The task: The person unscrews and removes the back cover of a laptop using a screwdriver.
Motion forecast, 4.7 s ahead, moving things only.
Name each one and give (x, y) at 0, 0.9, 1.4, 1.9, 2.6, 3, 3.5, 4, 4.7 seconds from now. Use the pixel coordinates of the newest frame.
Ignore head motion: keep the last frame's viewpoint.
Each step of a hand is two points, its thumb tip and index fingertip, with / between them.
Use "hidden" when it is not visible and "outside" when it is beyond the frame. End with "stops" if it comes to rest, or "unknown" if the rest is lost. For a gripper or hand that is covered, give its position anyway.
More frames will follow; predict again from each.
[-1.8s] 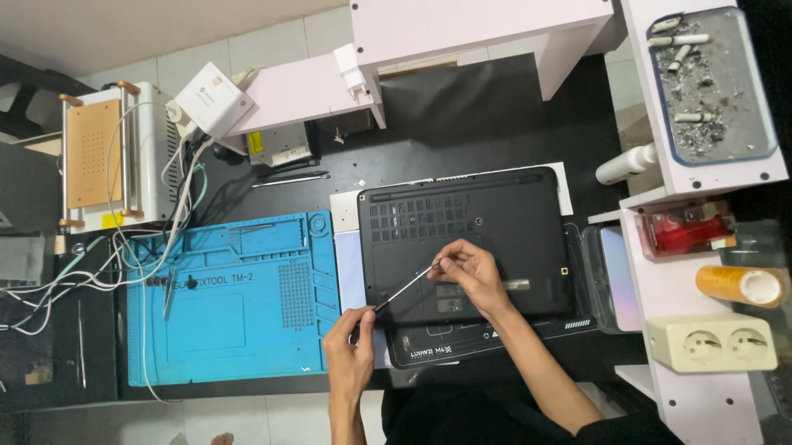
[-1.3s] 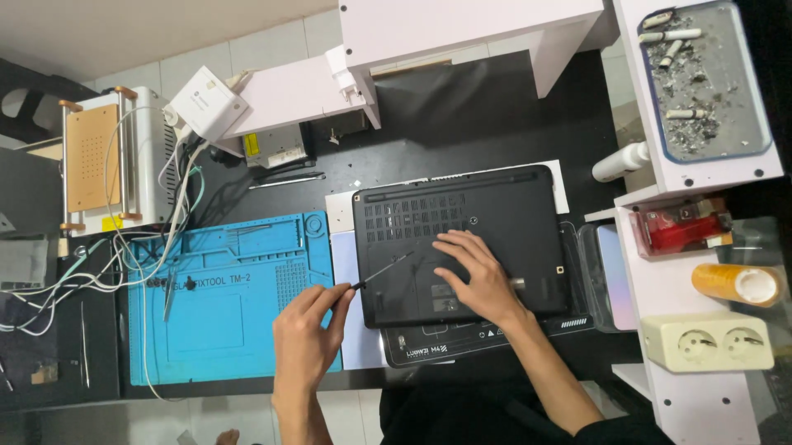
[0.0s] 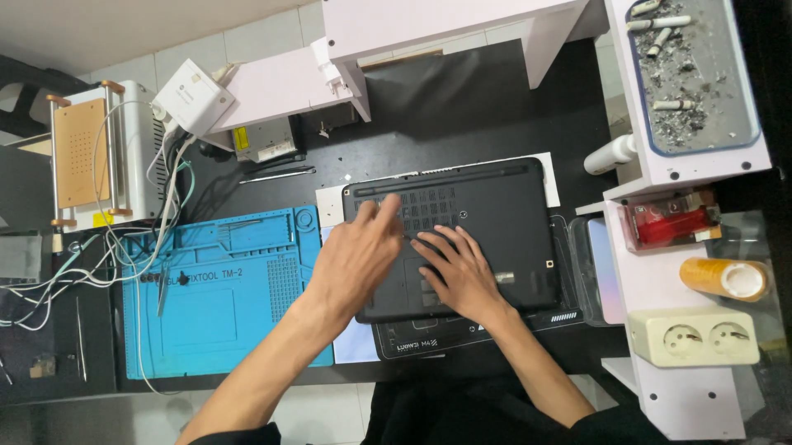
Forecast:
left hand: (378, 244)/(379, 230) (392, 252)/(392, 229) (393, 249)/(394, 232) (396, 245)/(395, 231) (399, 243)/(399, 231) (401, 245)/(400, 232) (392, 245)/(392, 236) (397, 241)/(392, 234) (397, 235)/(392, 231)

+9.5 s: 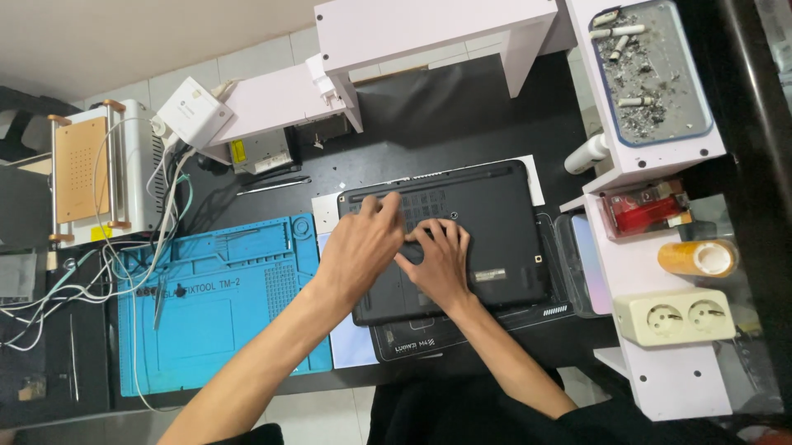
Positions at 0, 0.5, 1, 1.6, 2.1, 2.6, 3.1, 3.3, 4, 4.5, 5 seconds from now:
black-handled screwdriver: hidden (391, 240) (352, 249) (337, 280) stops
left hand: (379, 242)/(383, 229) (361, 244)/(369, 223) (337, 248)/(325, 252) (322, 292)/(333, 297) stops
right hand: (397, 258)/(410, 241) (396, 259)/(408, 242) (407, 253)/(404, 247) (368, 185)/(362, 178) (346, 177)/(344, 173) (336, 172)/(331, 159) (320, 161)/(318, 151) (318, 156)/(319, 152) (343, 157)/(345, 155) (344, 174)/(335, 168) (338, 170)/(340, 166)

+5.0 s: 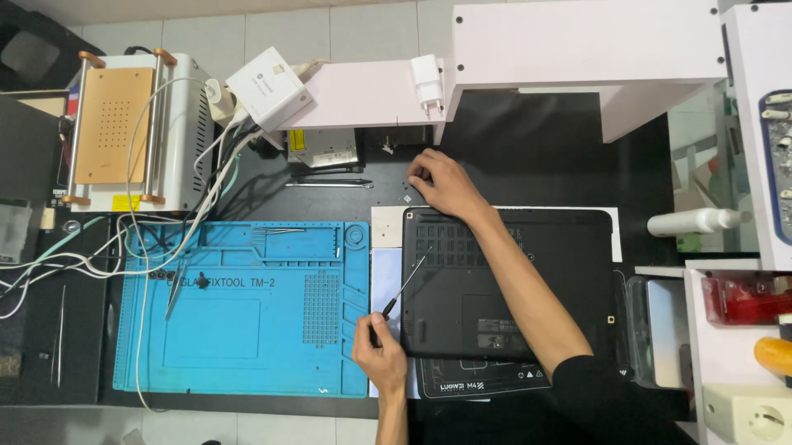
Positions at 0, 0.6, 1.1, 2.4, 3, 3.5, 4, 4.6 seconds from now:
black-handled screwdriver: (390, 305) (395, 310) (438, 332) (438, 336) (460, 301) (494, 289) hidden hidden
left hand: (376, 314)/(382, 320) (381, 320)/(385, 323) (423, 331)/(420, 338) (423, 341)/(418, 340) (462, 309)/(445, 311) (480, 301)/(480, 293) (474, 310)/(502, 283) (470, 287)/(472, 272)
right hand: (410, 181)/(413, 177) (495, 277)/(502, 272) (509, 301)/(522, 296) (501, 313)/(510, 308) (488, 315)/(483, 298) stops

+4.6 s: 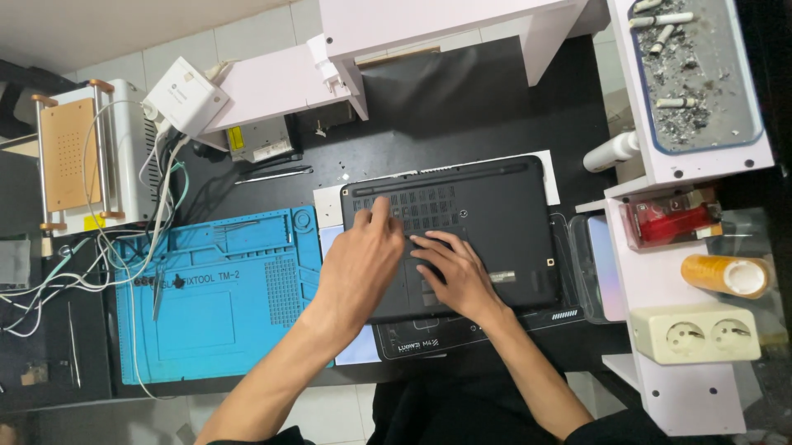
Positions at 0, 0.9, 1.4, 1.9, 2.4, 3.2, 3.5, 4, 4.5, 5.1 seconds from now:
black-handled screwdriver: hidden hidden (380, 239) (379, 242) (368, 261) (359, 285) (343, 295) (327, 306) (317, 314) (309, 319)
left hand: (380, 247)/(380, 233) (384, 253)/(386, 237) (369, 244)/(358, 232) (359, 255)/(361, 233) (329, 281)/(336, 269) (348, 298)/(342, 305) (341, 313)/(346, 313) (328, 321)/(334, 317) (319, 327)/(327, 322) (316, 329)/(322, 325)
right hand: (420, 270)/(415, 252) (417, 264)/(418, 254) (405, 247)/(408, 236) (407, 247)/(408, 238) (412, 257)/(413, 236) (419, 243)/(419, 238) (409, 239)/(411, 234) (336, 221)/(337, 217) (322, 213)/(312, 203) (321, 257)/(316, 252)

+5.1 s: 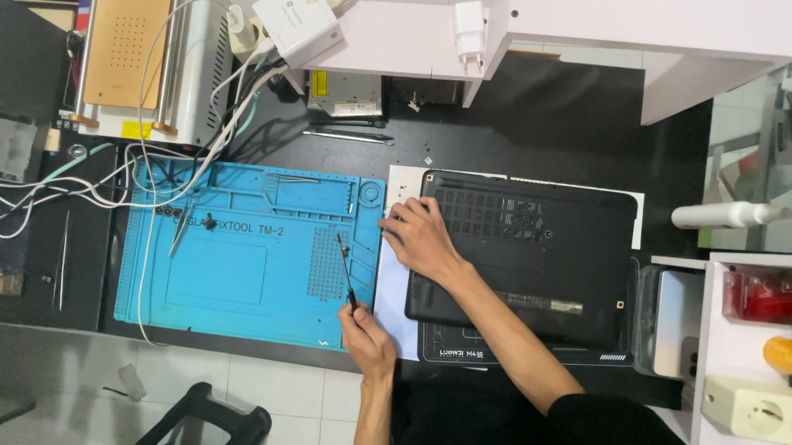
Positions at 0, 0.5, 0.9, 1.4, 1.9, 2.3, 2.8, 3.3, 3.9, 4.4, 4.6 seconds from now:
black-handled screwdriver: (351, 295) (340, 273) (386, 280) (386, 287) (375, 238) (370, 227) (360, 216) (408, 193) (417, 219) (461, 292) (462, 297)
black laptop: (521, 256) (521, 256) (518, 255) (525, 267) (529, 267) (528, 268) (529, 268) (539, 272) stops
left hand: (358, 309)/(362, 305) (343, 291)/(343, 281) (387, 297)/(395, 289) (388, 301)/(393, 294) (377, 259)/(372, 241) (362, 247)/(356, 238) (354, 232)/(348, 220) (404, 209)/(400, 196) (403, 233)/(400, 222) (430, 291)/(436, 285) (434, 296)/(440, 290)
right hand: (386, 236)/(382, 228) (392, 240)/(380, 226) (472, 193)/(481, 172) (482, 203)/(490, 179) (492, 209)/(498, 183) (512, 257)/(514, 220) (491, 269)/(501, 227) (487, 306)/(489, 263) (529, 299)/(526, 282) (552, 299)/(548, 283) (551, 299)/(545, 290)

